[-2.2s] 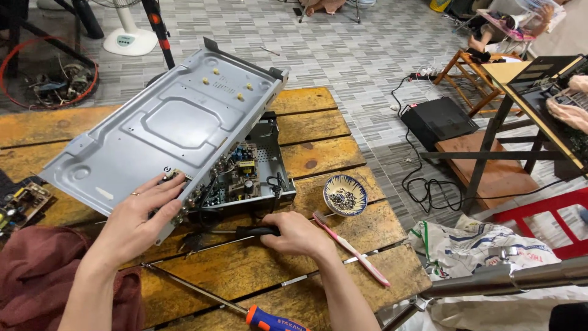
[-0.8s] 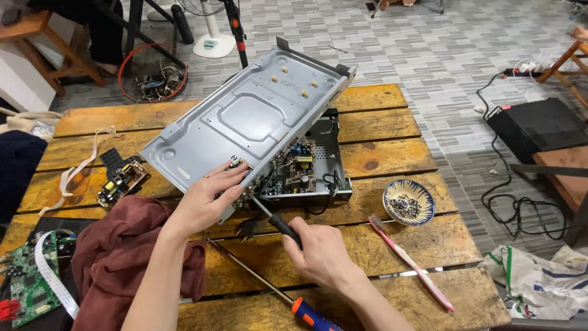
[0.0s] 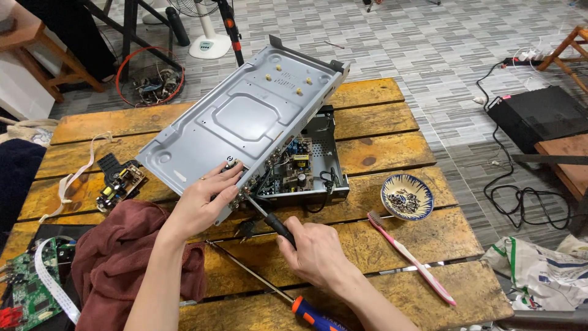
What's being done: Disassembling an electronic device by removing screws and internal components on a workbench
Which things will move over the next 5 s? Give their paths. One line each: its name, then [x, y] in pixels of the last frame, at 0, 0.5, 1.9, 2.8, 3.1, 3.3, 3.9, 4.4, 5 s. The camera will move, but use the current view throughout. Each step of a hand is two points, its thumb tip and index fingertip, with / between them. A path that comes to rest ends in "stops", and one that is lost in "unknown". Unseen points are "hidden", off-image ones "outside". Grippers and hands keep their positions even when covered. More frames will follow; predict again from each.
black-handled screwdriver: [273, 222] [272, 221] [270, 221] [271, 222] [270, 220] [272, 220] [271, 216] [276, 217] [306, 181]
left hand: [235, 189]/[244, 175] [236, 189]/[245, 177] [236, 191]/[244, 177] [239, 191]/[248, 177] [240, 191]/[249, 179] [241, 189]/[250, 180] [242, 192]/[250, 177] [244, 191]/[252, 179] [245, 208]/[237, 163]
right hand: [279, 237]/[293, 235] [279, 238]/[292, 236] [278, 238]/[291, 237] [277, 236]/[280, 247] [277, 231]/[269, 244] [283, 224]/[277, 237] [277, 230]/[287, 226] [291, 217]/[275, 234] [307, 204]/[310, 211]

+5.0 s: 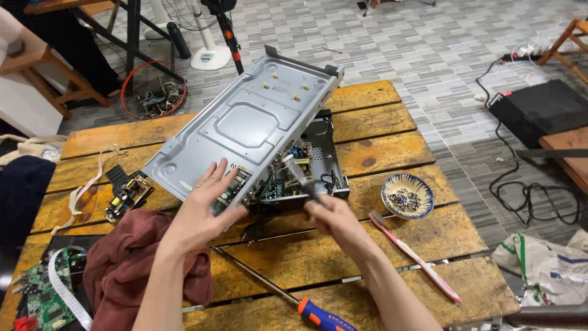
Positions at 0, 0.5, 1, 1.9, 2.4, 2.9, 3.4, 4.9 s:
gray metal chassis tray: [246, 129] [236, 133] [229, 133] [228, 137] [226, 131] [226, 131] [222, 130] [213, 133]
black-handled screwdriver: [305, 184] [311, 190] [297, 194] [269, 238] [279, 229] [282, 229] [264, 237] [273, 231]
left hand: [246, 212]/[237, 169] [221, 216]/[230, 183] [213, 213]/[222, 178] [236, 228]/[232, 189] [193, 196]/[176, 179] [187, 226]/[172, 225] [199, 213]/[219, 209] [210, 197]/[208, 193]
right hand: [307, 206]/[310, 212] [312, 194]/[318, 210] [307, 200]/[316, 217] [299, 241]/[308, 240] [306, 243]/[314, 231] [307, 247]/[317, 232] [304, 245]/[316, 237] [299, 275]/[311, 246]

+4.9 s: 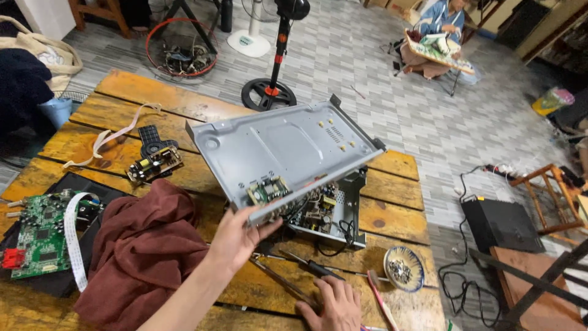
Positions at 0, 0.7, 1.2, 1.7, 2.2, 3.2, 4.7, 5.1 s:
gray metal chassis tray: [287, 154] [301, 165] [300, 198] [298, 200] [299, 199] [296, 166] [214, 135] [139, 136]
open black electronic device: [329, 210] [329, 210] hidden hidden hidden hidden [391, 168] [354, 175]
left hand: [260, 208]/[256, 202] [202, 221]/[220, 196] [191, 228]/[207, 213] [177, 193]/[211, 198] [154, 211]/[203, 199] [187, 198]/[196, 195] [85, 226]/[87, 191] outside
right hand: [296, 303]/[316, 281] [306, 299]/[329, 282] [402, 291]/[414, 277] [417, 262]/[421, 248] [416, 250]/[400, 242] [435, 248]/[420, 213] [366, 209]/[379, 202] [309, 233]/[317, 179]

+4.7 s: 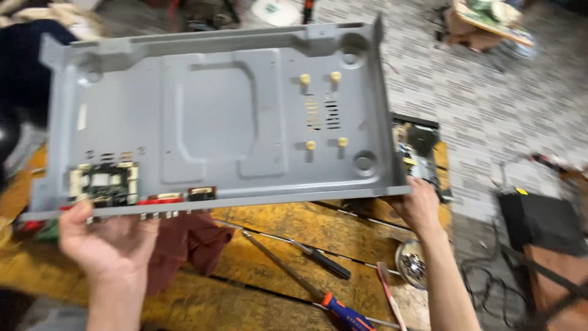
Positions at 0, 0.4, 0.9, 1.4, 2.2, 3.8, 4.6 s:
gray metal chassis tray: [219, 120] [145, 115] [137, 132] [131, 146] [182, 192] [237, 245] [230, 251]
black-handled screwdriver: [320, 258] [320, 258] [320, 258] [320, 258] [328, 275] [375, 271] [375, 271]
blue and orange screwdriver: [323, 297] [323, 297] [323, 297] [323, 297] outside [379, 295] [388, 306]
open black electronic device: [418, 158] [372, 167] [372, 167] [372, 167] [372, 167] [386, 144] [387, 150]
maroon cloth: [184, 248] [184, 248] [166, 247] [443, 106] [407, 146] stops
left hand: [89, 208]/[95, 171] outside unknown
right hand: [386, 199]/[401, 193] [320, 223]/[332, 168] [164, 228]/[171, 214] [450, 130]/[473, 116] [313, 283]/[317, 260] [360, 178]/[365, 164] [387, 326]/[418, 301]

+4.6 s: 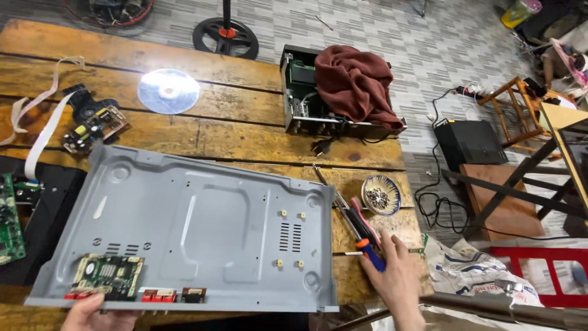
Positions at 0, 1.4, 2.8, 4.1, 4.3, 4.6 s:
gray metal chassis tray: [198, 234] [211, 228] [220, 211] [220, 228] stops
blue and orange screwdriver: [360, 241] [356, 227] stops
pink toothbrush: [366, 223] [358, 234] stops
green circuit board: [9, 219] [9, 219] outside [60, 98] stops
black disc drive with ribbon cable: [39, 221] [39, 221] [39, 221] [13, 222] [21, 220] outside
left hand: [100, 297]/[109, 275] [54, 279]/[59, 248] outside outside outside outside
right hand: [362, 258]/[384, 229] [269, 286]/[279, 281] [270, 268]/[276, 268] stops

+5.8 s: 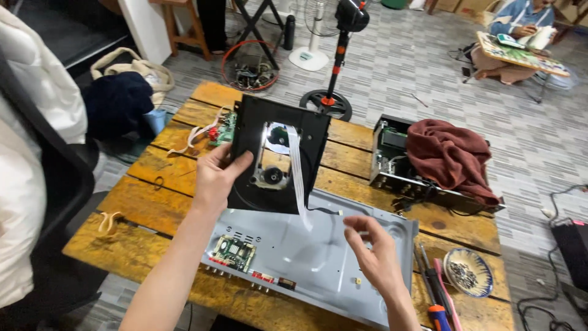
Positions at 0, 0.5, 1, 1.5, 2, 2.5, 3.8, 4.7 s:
black disc drive with ribbon cable: [277, 156] [311, 178] [297, 207] [304, 222] [308, 232] [294, 211] [309, 228] [308, 232]
left hand: [251, 155]/[249, 152] [286, 172]/[286, 169] [279, 191]/[278, 196] [285, 205]/[287, 210] [289, 213]/[291, 217] [272, 198]/[276, 207] [290, 213]/[290, 219] [293, 218]/[290, 221]
right hand: [349, 229]/[344, 223] [331, 228]/[348, 198] [374, 216]/[375, 192] [338, 215]/[345, 175] [344, 187]/[350, 156] [359, 229]/[348, 222] [377, 234]/[387, 242] [366, 227]/[371, 227]

